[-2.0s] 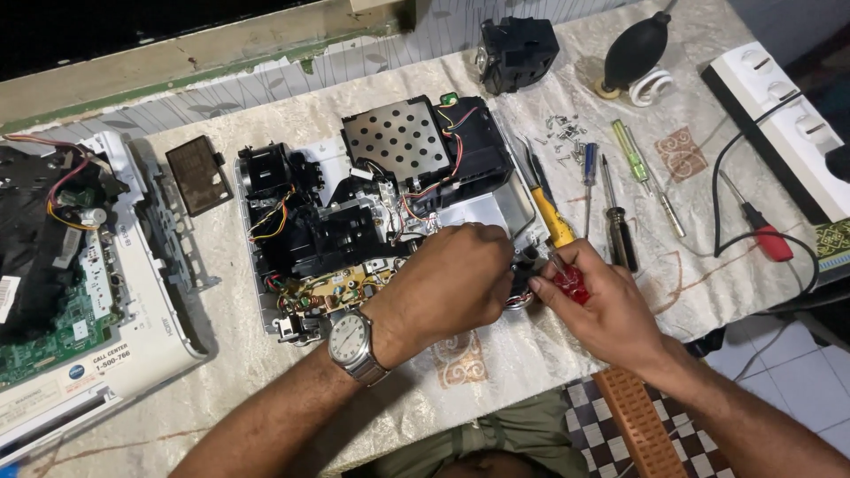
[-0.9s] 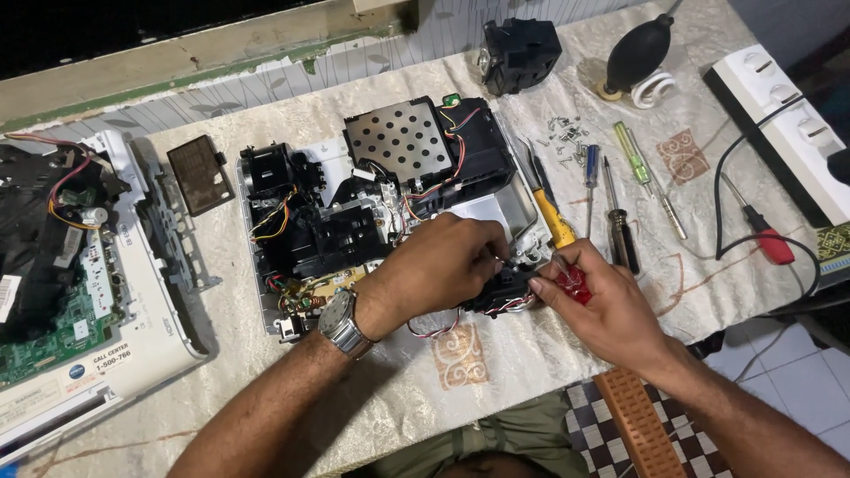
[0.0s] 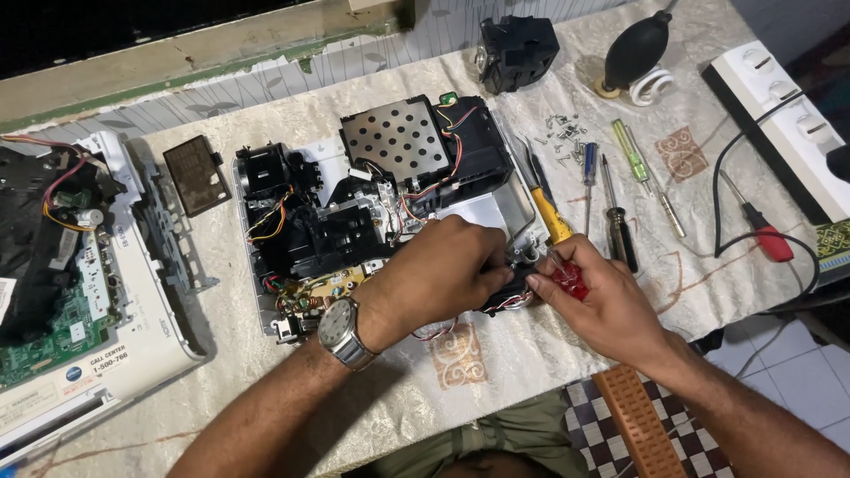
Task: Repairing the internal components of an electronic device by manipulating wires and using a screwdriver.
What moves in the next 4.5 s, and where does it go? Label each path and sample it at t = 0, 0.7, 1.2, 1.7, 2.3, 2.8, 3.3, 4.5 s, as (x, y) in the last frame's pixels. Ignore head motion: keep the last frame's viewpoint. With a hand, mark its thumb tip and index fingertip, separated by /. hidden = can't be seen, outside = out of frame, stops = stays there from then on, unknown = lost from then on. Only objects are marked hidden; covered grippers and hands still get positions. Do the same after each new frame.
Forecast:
left hand: (499, 278)/(493, 278) (497, 270)/(492, 274) (491, 265)/(488, 267) (485, 270)/(490, 262) (483, 261)/(495, 258) (483, 267)/(494, 259) (483, 264)/(491, 260) (496, 279)/(493, 262)

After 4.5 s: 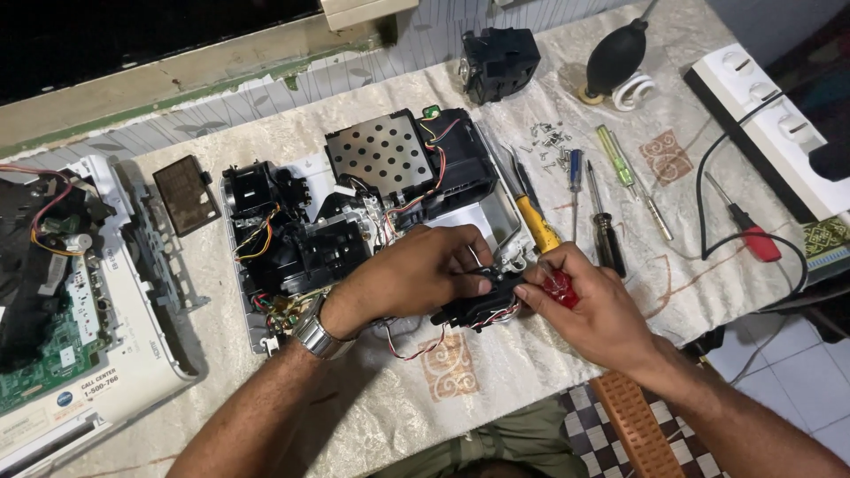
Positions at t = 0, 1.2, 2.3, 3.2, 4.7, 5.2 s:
short screwdriver with translucent red handle: (558, 287) (558, 283) (548, 313) (540, 306) (547, 278) (543, 279)
black plastic component with red and white wires: (483, 300) (498, 294) (502, 292) (498, 292) (498, 291) (489, 295)
right hand: (522, 296)/(536, 288) (528, 295)/(539, 283) (542, 329)/(536, 292) (532, 315)/(526, 280) (526, 291)/(523, 283) (549, 301)/(523, 287)

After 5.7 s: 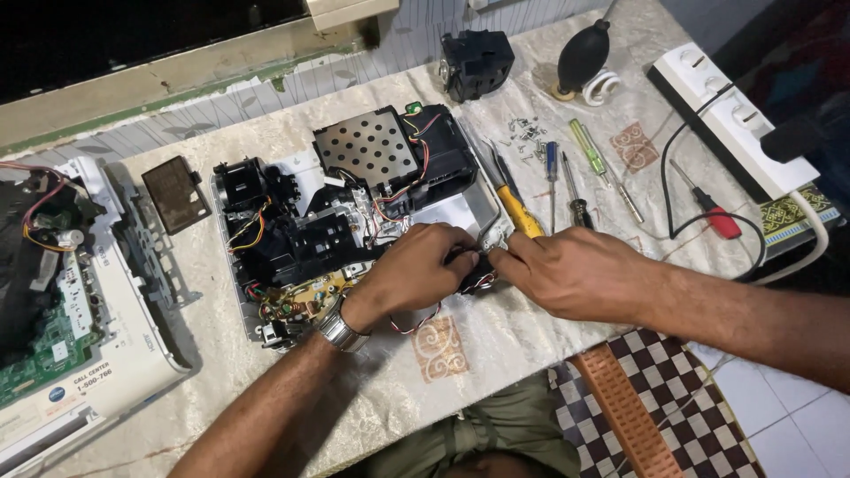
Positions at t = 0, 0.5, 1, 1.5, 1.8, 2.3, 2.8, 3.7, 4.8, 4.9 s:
short screwdriver with translucent red handle: (522, 255) (518, 256) hidden hidden hidden (496, 260) (525, 266) (539, 256) (593, 135) (594, 139)
black plastic component with red and white wires: (477, 272) (480, 272) (475, 272) (477, 272) (475, 271) (476, 274) (481, 271) (482, 274) (466, 259) (463, 259)
left hand: (475, 263)/(478, 258) (476, 267)/(478, 261) (473, 261)/(476, 252) (472, 260)/(477, 253) (472, 263)/(477, 256) (473, 262)/(477, 255) (474, 263)/(479, 254) (477, 266)/(482, 248) (469, 235)/(470, 247) (468, 233)/(471, 242)
right hand: (525, 270)/(514, 259) (503, 268)/(505, 258) (534, 275)/(516, 269) (534, 275)/(505, 265) (534, 275)/(507, 264) (502, 282)/(502, 266) (506, 270)/(514, 275) (524, 271)/(516, 255) (583, 143)/(591, 127) (582, 142)/(592, 108)

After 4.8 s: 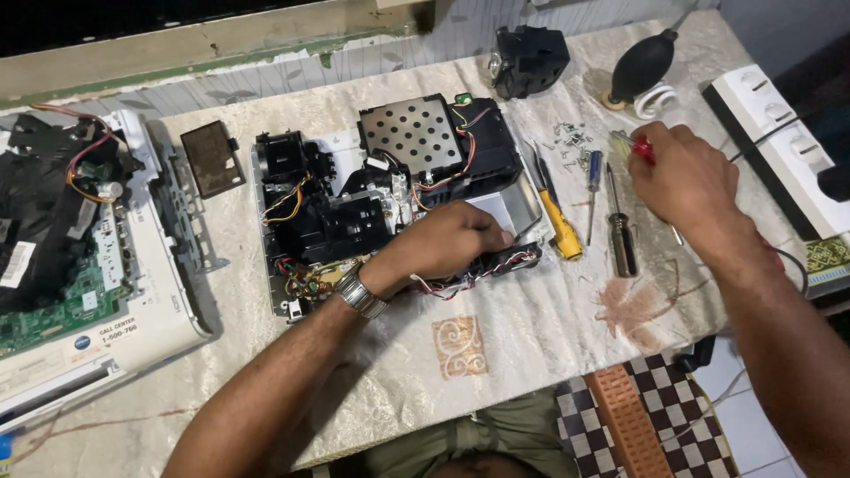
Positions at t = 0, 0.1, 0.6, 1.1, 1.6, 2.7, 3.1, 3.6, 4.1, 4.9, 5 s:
short screwdriver with translucent red handle: (641, 149) (645, 154) (668, 140) stops
black plastic component with red and white wires: (502, 262) (498, 261) (499, 252) (488, 248) (487, 255) (472, 260) (478, 263) (475, 260) (479, 253) (504, 250) (502, 250)
left hand: (510, 238)/(505, 249) (509, 236)/(507, 244) (506, 221)/(507, 232) (461, 214)/(461, 207) (454, 296)/(422, 287) (446, 283)/(444, 259) (449, 287)/(445, 259) (449, 283)/(448, 253) (465, 274)/(462, 237) stops
right hand: (632, 156)/(641, 141) (633, 156)/(648, 121) (532, 273)/(520, 241) (526, 251)/(511, 226) (521, 252)/(509, 230) (516, 272)/(491, 241) (527, 284)/(496, 255) (520, 283)/(496, 250) (524, 272)/(491, 245) (536, 241)/(515, 190) (535, 240)/(516, 198)

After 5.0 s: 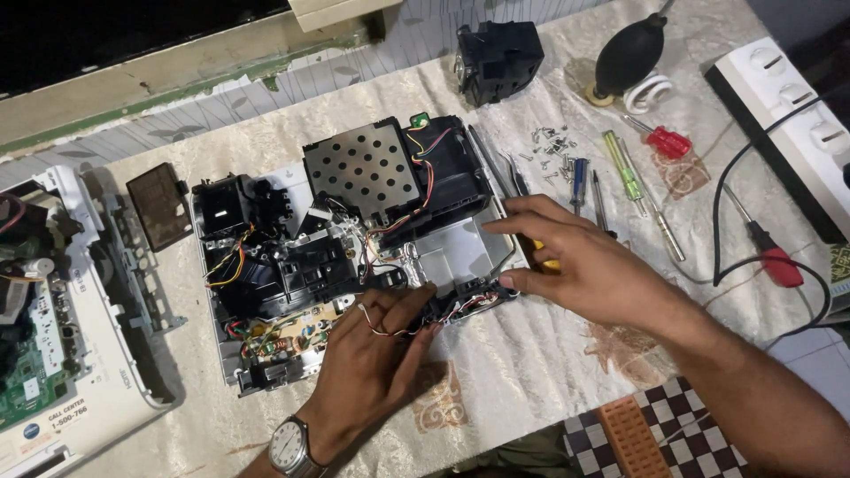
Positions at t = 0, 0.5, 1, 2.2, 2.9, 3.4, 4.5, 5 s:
black plastic component with red and white wires: (466, 300) (469, 297) (470, 294) (456, 304) (420, 319) (409, 319) stops
left hand: (428, 331)/(428, 290) (419, 327)/(430, 291) (424, 328)/(430, 286) (426, 333)/(427, 299) (414, 337)/(408, 299) (408, 341)/(404, 300) (403, 342)/(399, 312) (406, 354)/(396, 299)
right hand: (505, 282)/(484, 232) (510, 282)/(493, 270) (502, 282)/(490, 270) (503, 281)/(495, 266) (464, 332)/(441, 302) (462, 328)/(439, 305) (462, 328)/(436, 304) (452, 329)/(431, 305)

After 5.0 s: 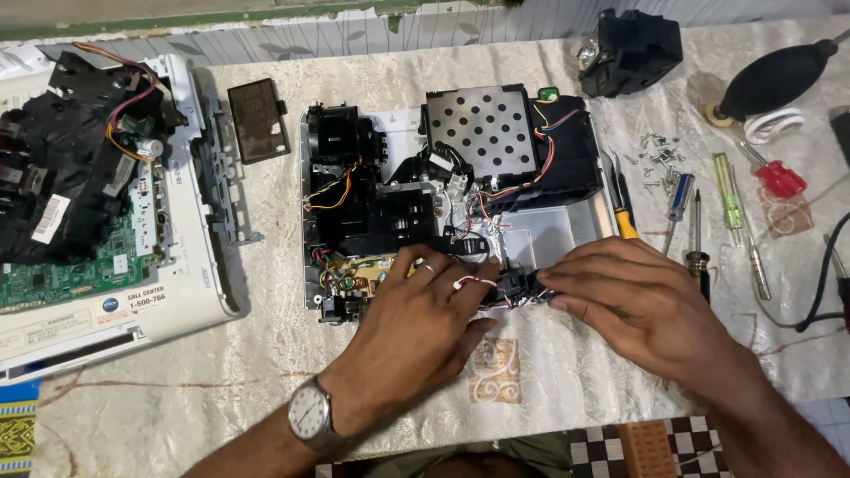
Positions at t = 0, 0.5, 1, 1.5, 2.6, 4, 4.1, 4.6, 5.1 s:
black plastic component with red and white wires: (522, 284) (525, 284) (521, 283) (522, 285) (545, 291) stops
left hand: (497, 320)/(497, 264) (502, 311)/(505, 306) (488, 308)/(487, 282) (499, 307)/(496, 277) (481, 334)/(515, 307) (472, 342)/(484, 342) (464, 345)/(477, 338) (469, 338)/(480, 326) (466, 299)/(478, 288)
right hand: (553, 306)/(539, 277) (556, 305)/(543, 273) (556, 306)/(542, 277) (556, 306)/(545, 277) (731, 195)/(728, 186) (632, 227)/(633, 226) (564, 284)/(564, 271) (513, 322)/(498, 309) (623, 216)/(634, 204)

